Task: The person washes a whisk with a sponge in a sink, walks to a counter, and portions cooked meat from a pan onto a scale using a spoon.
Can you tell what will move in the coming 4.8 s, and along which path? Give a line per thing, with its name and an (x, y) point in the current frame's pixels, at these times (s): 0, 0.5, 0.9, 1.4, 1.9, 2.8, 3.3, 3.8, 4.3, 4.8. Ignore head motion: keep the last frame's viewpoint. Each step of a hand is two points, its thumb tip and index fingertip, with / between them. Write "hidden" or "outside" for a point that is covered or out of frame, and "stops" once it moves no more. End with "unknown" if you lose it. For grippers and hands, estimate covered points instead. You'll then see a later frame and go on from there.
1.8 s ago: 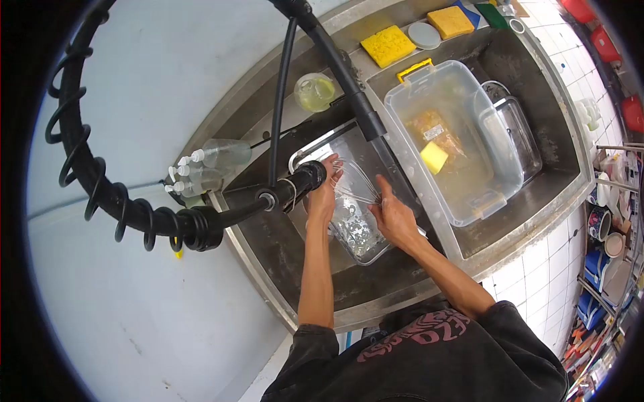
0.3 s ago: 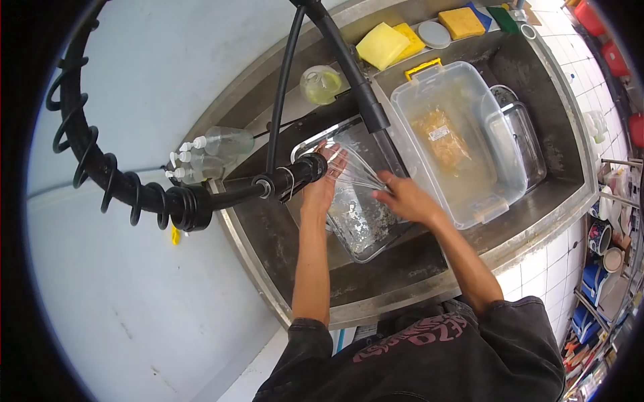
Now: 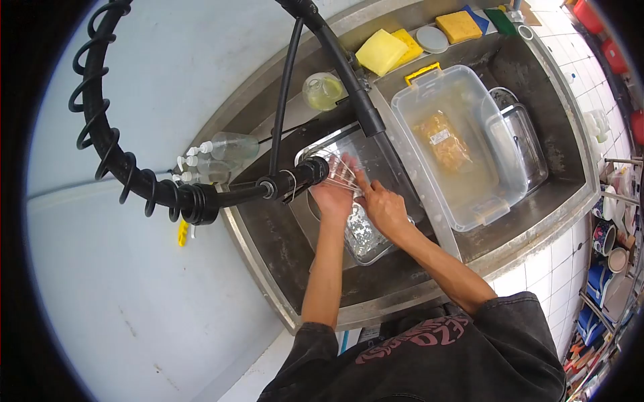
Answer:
metal wire whisk: (350, 182) (353, 203) (372, 217) (482, 238) (627, 241) hidden hidden hidden hidden hidden
left hand: (315, 167)/(331, 154) (315, 163)/(341, 150) (322, 200)/(364, 178) (394, 201)/(383, 179) (623, 217)/(618, 205) unknown
right hand: (362, 200)/(360, 169) (355, 116)/(356, 97) (353, 92)/(355, 79) (489, 259)/(496, 224) (616, 257)/(617, 233) unknown

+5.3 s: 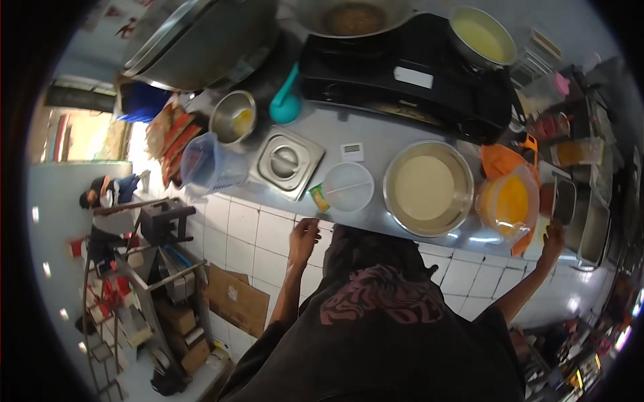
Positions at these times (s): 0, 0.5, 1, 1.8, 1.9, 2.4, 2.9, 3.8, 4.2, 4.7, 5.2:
clear bottle with pink lid: (545, 92) (545, 92) (545, 92) (545, 92) (545, 92) (545, 92) (545, 92) (545, 92) (551, 98) (562, 87) (597, 124)
left hand: (315, 222)/(318, 223) (309, 189)/(310, 186) (304, 212)/(310, 221) (307, 147)/(310, 145) (313, 136)/(316, 135) (332, 123)/(327, 120) (339, 121)/(333, 119) (343, 149)/(337, 144) (364, 157)/(359, 152) (365, 157)/(362, 151) (334, 99)/(333, 105)
right hand: (552, 227)/(555, 220) (373, 224)/(377, 209) (406, 267)/(401, 256) (559, 260)/(552, 257) (566, 240)/(565, 236) (565, 223)/(561, 224) (583, 199)/(587, 199) (521, 136)/(523, 135) (556, 81)/(571, 64) (571, 95)/(581, 78) (607, 124)/(615, 111)

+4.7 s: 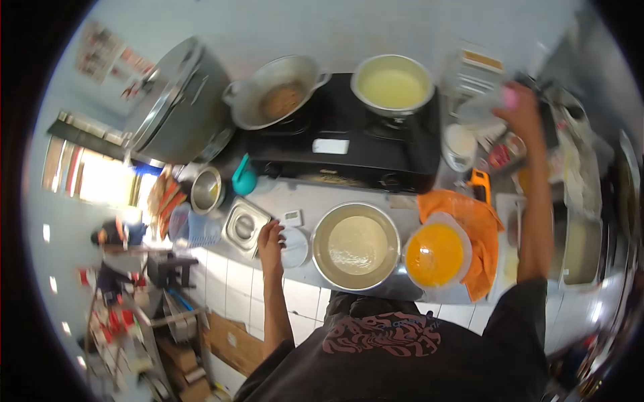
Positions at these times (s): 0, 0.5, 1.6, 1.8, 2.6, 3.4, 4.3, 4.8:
clear bottle with pink lid: (487, 107) (553, 130) (536, 138) stops
white digital kitchen scale: (459, 147) (459, 147) (459, 147) (459, 147) (471, 139) (287, 291) (290, 258) (290, 258)
round divided plastic container: (293, 247) (293, 247) (293, 247) (293, 247) (266, 271) (278, 227) (287, 247) (287, 247)
left hand: (276, 226)/(278, 221) (272, 175)/(276, 179) (277, 268)/(271, 276) (282, 269)/(275, 272) (264, 286)/(258, 281) (264, 241)/(267, 231) (261, 258)/(259, 251) (316, 319)/(316, 315)
right hand: (499, 111)/(509, 84) (567, 125)/(574, 103) (483, 136)/(490, 122) (466, 133)/(472, 115) (464, 138)/(474, 106) (275, 303)/(273, 266) (396, 324)/(399, 317) (529, 283)/(528, 278)

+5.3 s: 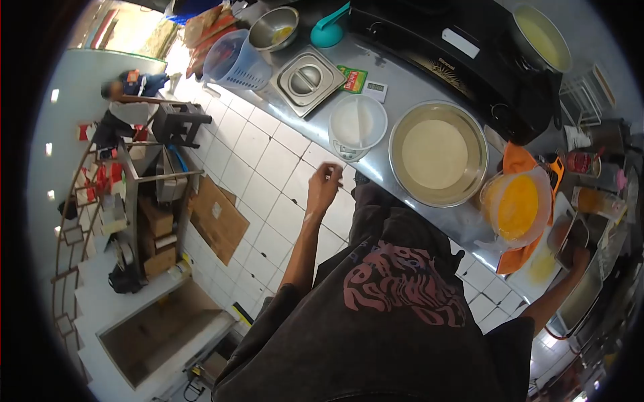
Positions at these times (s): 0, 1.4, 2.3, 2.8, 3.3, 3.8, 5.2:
black long-handled spoon: (567, 236) (625, 122) outside outside outside outside outside
left hand: (341, 166)/(339, 170) (348, 185)/(346, 156) (340, 182)/(337, 160) (312, 186)/(312, 186) (309, 221)/(311, 226) (309, 219)/(312, 219) (308, 210)/(311, 213)
right hand: (577, 244)/(580, 248) (634, 180)/(634, 166) (570, 8)/outside outside outside outside outside

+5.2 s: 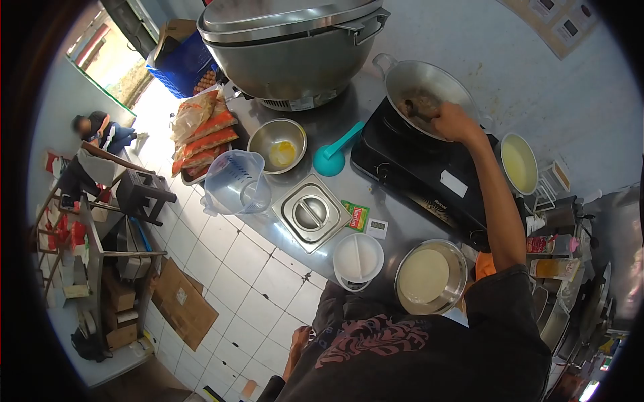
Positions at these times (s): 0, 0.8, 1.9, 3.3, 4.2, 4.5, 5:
black long-handled spoon: (423, 115) (419, 106) (446, 102) (427, 120) (454, 113) (463, 111) (573, 227)
orange cloth: (485, 265) (485, 265) (485, 265) (485, 265) (485, 265) (485, 265) (505, 286)
left hand: (311, 327)/(312, 327) (311, 325)/(311, 325) (311, 328)/(313, 329) (313, 326)/(313, 327) (320, 329)/(318, 324) (400, 348)/(404, 338) (494, 329)/(499, 321)
right hand: (439, 122)/(431, 116) (431, 111)/(428, 114) (459, 111)/(453, 104) (442, 126)/(433, 120) (431, 115)/(438, 115) (453, 124)/(448, 124) (568, 256)/(564, 230)

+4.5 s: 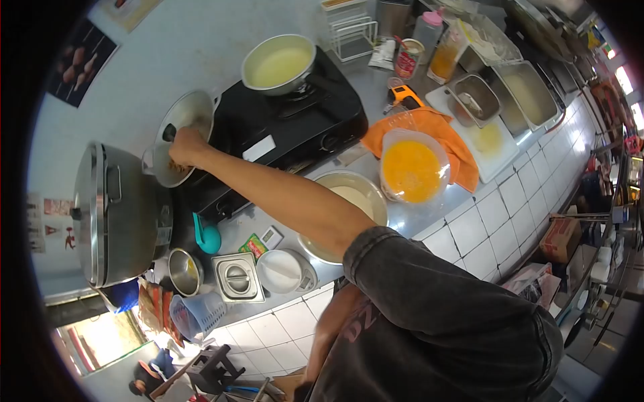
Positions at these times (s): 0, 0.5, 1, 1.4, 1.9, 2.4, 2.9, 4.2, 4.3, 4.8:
black long-handled spoon: (173, 137) (237, 78) outside outside (178, 125) (173, 135) (177, 160) (179, 136) (179, 137) (202, 198)
orange cloth: (435, 136) (432, 121) (441, 104) (438, 96) (154, 242) (160, 180) (164, 178) (173, 183) (173, 183) (170, 236)
left hand: (375, 297)/(374, 284) (466, 165)/(461, 155) (457, 106)/(444, 100) (415, 102)/(396, 87) (128, 259)/(127, 241) (145, 173)/(150, 170) (152, 172)/(155, 169) (155, 181)/(154, 180) (151, 185)/(153, 181) (128, 258)/(126, 251)
right hand: (178, 153)/(181, 154) (285, 92)/(259, 83) outside outside (195, 118)/(188, 117) (183, 131)/(185, 129) (184, 158)/(186, 157) (190, 135)/(189, 130) (191, 136)/(191, 131) (224, 200)/(220, 190)

